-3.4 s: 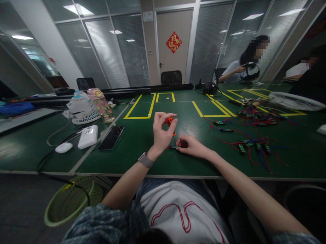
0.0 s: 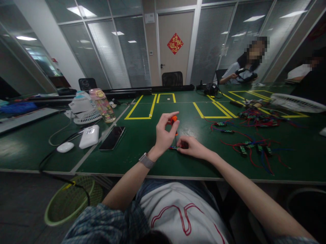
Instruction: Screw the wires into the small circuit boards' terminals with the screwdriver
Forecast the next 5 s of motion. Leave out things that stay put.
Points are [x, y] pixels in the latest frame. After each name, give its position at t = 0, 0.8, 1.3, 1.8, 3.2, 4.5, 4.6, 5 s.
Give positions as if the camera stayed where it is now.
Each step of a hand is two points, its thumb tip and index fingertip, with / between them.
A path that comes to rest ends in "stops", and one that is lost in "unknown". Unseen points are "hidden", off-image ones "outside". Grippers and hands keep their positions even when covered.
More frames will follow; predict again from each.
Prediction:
left hand: [178, 121]/[178, 113] [174, 120]/[179, 113] [172, 119]/[179, 114] [175, 119]/[179, 116] [177, 120]/[178, 115] [174, 119]/[178, 116] [171, 118]/[178, 114] [176, 120]/[177, 116]

